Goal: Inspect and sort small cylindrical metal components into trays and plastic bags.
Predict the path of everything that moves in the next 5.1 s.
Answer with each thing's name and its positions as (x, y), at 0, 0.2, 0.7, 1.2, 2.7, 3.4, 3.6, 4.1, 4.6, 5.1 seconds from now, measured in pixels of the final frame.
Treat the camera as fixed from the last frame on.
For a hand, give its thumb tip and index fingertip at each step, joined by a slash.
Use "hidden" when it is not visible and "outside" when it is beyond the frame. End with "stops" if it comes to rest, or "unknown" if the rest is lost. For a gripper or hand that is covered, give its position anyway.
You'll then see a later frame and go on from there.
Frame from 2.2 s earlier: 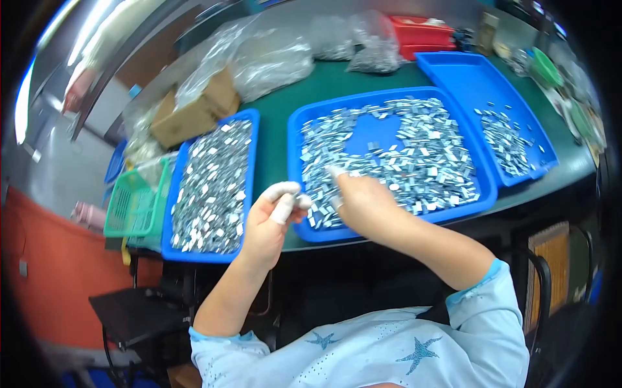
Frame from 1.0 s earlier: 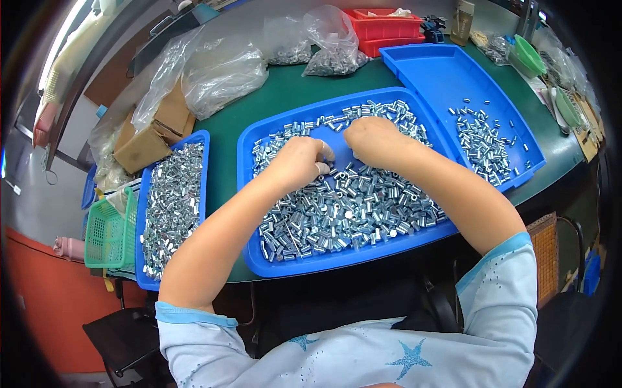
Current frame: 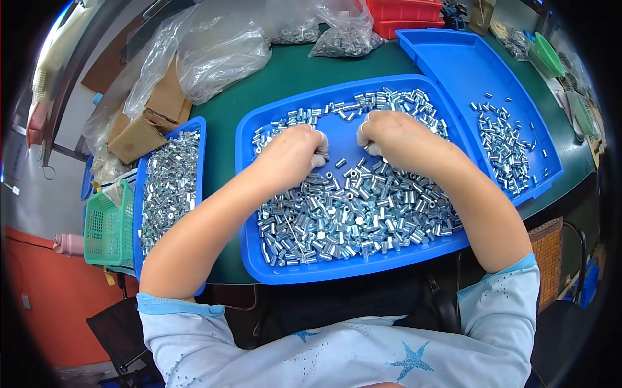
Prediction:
row of small metal standoffs: hidden hidden hidden hidden hidden hidden hidden (354, 313) (367, 315) hidden
left hand: (325, 160)/(323, 152) (318, 160)/(319, 151) (322, 154)/(325, 149) (312, 159)/(314, 155) (317, 158)/(319, 157) (318, 151)/(320, 151) (316, 149)/(317, 144) (346, 317)/(348, 305) (362, 319)/(364, 309) (362, 328)/(365, 319)
right hand: (374, 148)/(369, 144) (374, 150)/(368, 147) (373, 141)/(368, 137) (369, 138)/(365, 133) (352, 140)/(353, 132) (353, 145)/(353, 141) (359, 152)/(359, 145) (357, 319)/(354, 307) (368, 319)/(369, 308) (373, 319)/(374, 309)

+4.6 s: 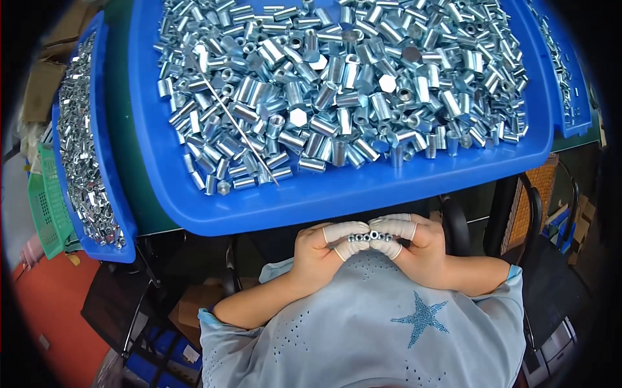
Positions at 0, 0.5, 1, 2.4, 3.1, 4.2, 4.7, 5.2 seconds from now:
left hand: (364, 242)/(366, 228) (359, 248)/(362, 234) (368, 252)/(370, 240) (361, 256)/(364, 238) (362, 256)/(363, 236) (362, 256)/(365, 235) (372, 256)/(373, 237) (368, 260)/(367, 240)
right hand: (373, 244)/(373, 228) (380, 243)/(381, 229) (389, 248)/(390, 231) (382, 250)/(384, 234) (378, 246)/(378, 229) (376, 247)/(371, 225) (379, 247)/(373, 233) (378, 250)/(373, 235)

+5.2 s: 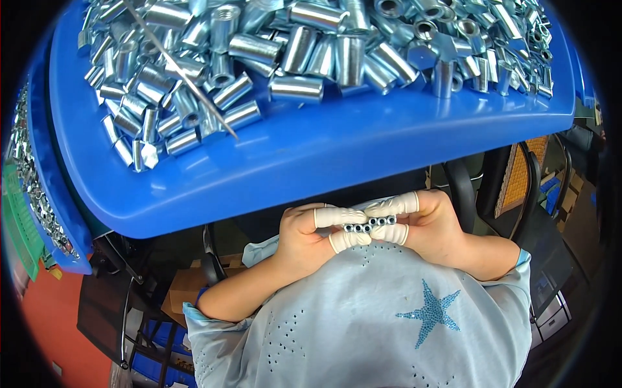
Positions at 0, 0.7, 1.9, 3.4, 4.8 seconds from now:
thin metal pick rod: (173, 63) (173, 63) hidden (406, 237) (460, 255)
single threaded metal standoff: hidden hidden (275, 242) (288, 252) (349, 238)
left hand: (363, 241)/(360, 217) (360, 239)/(357, 217) (291, 253)/(299, 216) (308, 271)/(332, 236) (357, 243)/(362, 218)
right hand: (376, 230)/(367, 211) (373, 235)/(360, 215) outside/(114, 1) (437, 306)/(402, 319) (382, 265)/(390, 248)

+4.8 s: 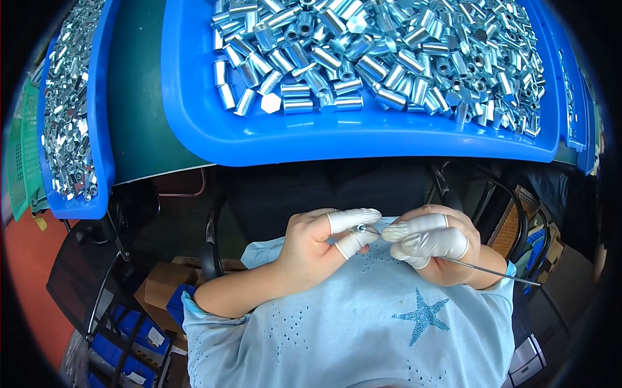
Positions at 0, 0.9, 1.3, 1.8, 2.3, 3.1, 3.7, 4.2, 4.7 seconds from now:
thin metal pick rod: (449, 259) (447, 250) (444, 253) (443, 250) (442, 247) (440, 250) (438, 252) (451, 254) (442, 253)
left hand: (367, 235)/(374, 213) (364, 237)/(371, 222) (360, 240)/(368, 226) (361, 238)/(364, 226) (358, 236)/(364, 220) stops
right hand: (389, 251)/(401, 232) (383, 245)/(397, 230) (384, 244)/(391, 232) (377, 229)/(385, 219) (384, 245)/(396, 234) (375, 247)/(390, 235) (374, 244)/(383, 233) (393, 250)/(406, 239) (381, 247)/(395, 238)

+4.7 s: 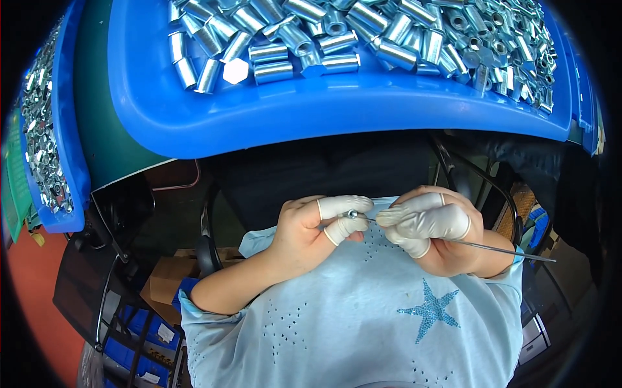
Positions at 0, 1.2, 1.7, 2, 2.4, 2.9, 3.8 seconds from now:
thin metal pick rod: (455, 241) (448, 240) (444, 260) (447, 226) (458, 221) (449, 230) (446, 219)
single threaded metal standoff: (352, 214) (356, 216) (352, 220) (353, 210) (342, 206) (347, 210) (348, 210)
left hand: (362, 223)/(368, 206) (362, 224)/(364, 210) (359, 230)/(365, 220) (356, 218)/(359, 207) (351, 214)/(357, 199) (356, 218)/(360, 203) (354, 216)/(356, 204)
right hand: (385, 236)/(402, 225) (375, 228)/(384, 218) (381, 229)/(380, 218) (377, 219)/(381, 213) (390, 220)/(404, 207) (374, 229)/(389, 217) (369, 215)/(384, 210)

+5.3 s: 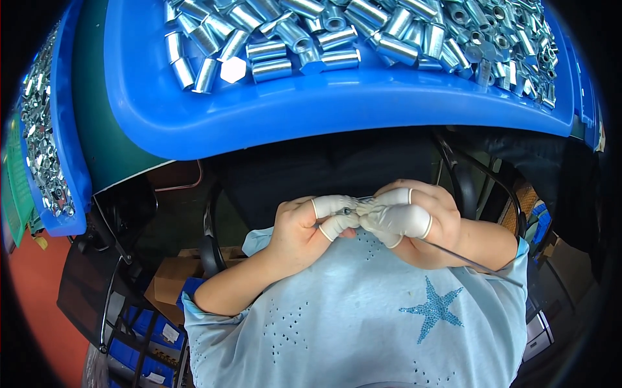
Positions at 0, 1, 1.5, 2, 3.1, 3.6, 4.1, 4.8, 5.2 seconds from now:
thin metal pick rod: (437, 247) (452, 229) (449, 227) (436, 254) (446, 234) (444, 231) (435, 254) (453, 210) (451, 225)
single threaded metal standoff: (347, 210) (343, 207) (348, 210) (348, 209) (341, 204) (349, 207) (348, 206) (335, 197) (338, 198)
left hand: (353, 217)/(355, 207) (351, 216)/(358, 203) (356, 220)/(361, 205) (354, 218)/(359, 205) (349, 212)/(360, 197) (353, 215)/(359, 200) (350, 213)/(356, 203) (342, 204)/(354, 191) (346, 208)/(358, 190)
right hand: (370, 223)/(372, 211) (388, 225)/(402, 213) (369, 228)/(390, 215) (372, 228)/(377, 214) (380, 225)/(389, 213) (370, 224)/(377, 211) (370, 220)/(373, 210) (390, 225)/(401, 206) (383, 221)/(398, 209)

